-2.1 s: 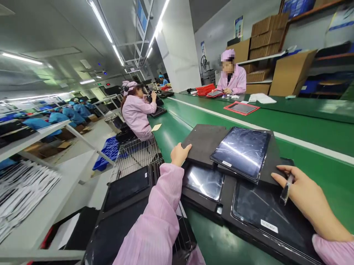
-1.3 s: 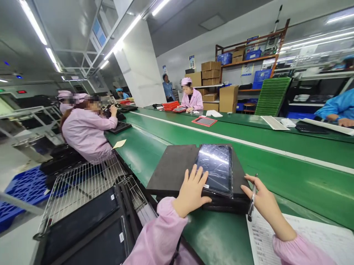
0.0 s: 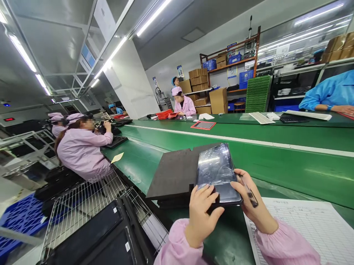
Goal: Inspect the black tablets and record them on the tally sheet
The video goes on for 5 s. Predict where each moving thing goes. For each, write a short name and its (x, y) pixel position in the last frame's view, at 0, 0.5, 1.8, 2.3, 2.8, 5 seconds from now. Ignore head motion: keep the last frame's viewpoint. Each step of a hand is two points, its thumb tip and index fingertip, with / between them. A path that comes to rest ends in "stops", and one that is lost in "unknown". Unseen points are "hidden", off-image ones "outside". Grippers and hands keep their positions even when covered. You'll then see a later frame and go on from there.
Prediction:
pen: (249, 191) (254, 221) (236, 232) (280, 183) (245, 166) (234, 224)
black tablet: (217, 174) (210, 189) (200, 186) (225, 168) (216, 160) (205, 169)
left hand: (217, 202)/(215, 192) (199, 186)/(197, 183) (193, 186)/(193, 190) (203, 185)/(195, 170) (196, 188)/(191, 177) (191, 172)/(200, 182)
right hand: (231, 179)/(234, 172) (231, 218)/(231, 198) (219, 240)/(218, 229) (246, 175)/(257, 172) (229, 162)/(238, 160) (211, 211)/(215, 193)

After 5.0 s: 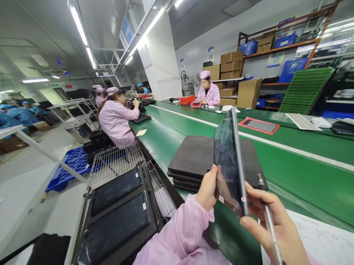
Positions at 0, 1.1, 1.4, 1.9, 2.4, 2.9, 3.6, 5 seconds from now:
pen: (272, 232) outside outside outside outside outside outside outside
black tablet: (230, 162) (235, 156) stops
left hand: (217, 162)/(222, 174) (234, 169)/(227, 161) (236, 168)/(226, 160) (238, 169)/(226, 160) stops
right hand: (243, 209)/(248, 191) (333, 228)/(329, 228) (319, 224)/(320, 231) (338, 231)/(341, 239) (318, 223)/(322, 233) outside/(347, 239) outside/(343, 246) (312, 228)/(325, 247)

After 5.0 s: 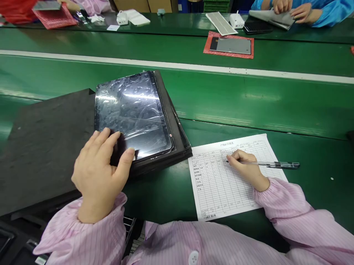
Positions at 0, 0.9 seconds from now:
pen: (263, 163) (256, 167)

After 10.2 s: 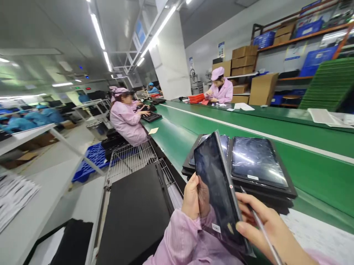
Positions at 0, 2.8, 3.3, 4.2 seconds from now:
pen: (261, 227) hidden (312, 149) outside
black tablet: (217, 191) (352, 150) (264, 151) (264, 154)
black foam tray: (136, 213) (231, 157) (232, 154) (232, 154)
left hand: (200, 175)/(200, 172) (252, 169)/(263, 170) (276, 195)/(281, 202) (248, 174)/(247, 160)
right hand: (235, 222)/(228, 199) outside (281, 154)/(283, 156) outside

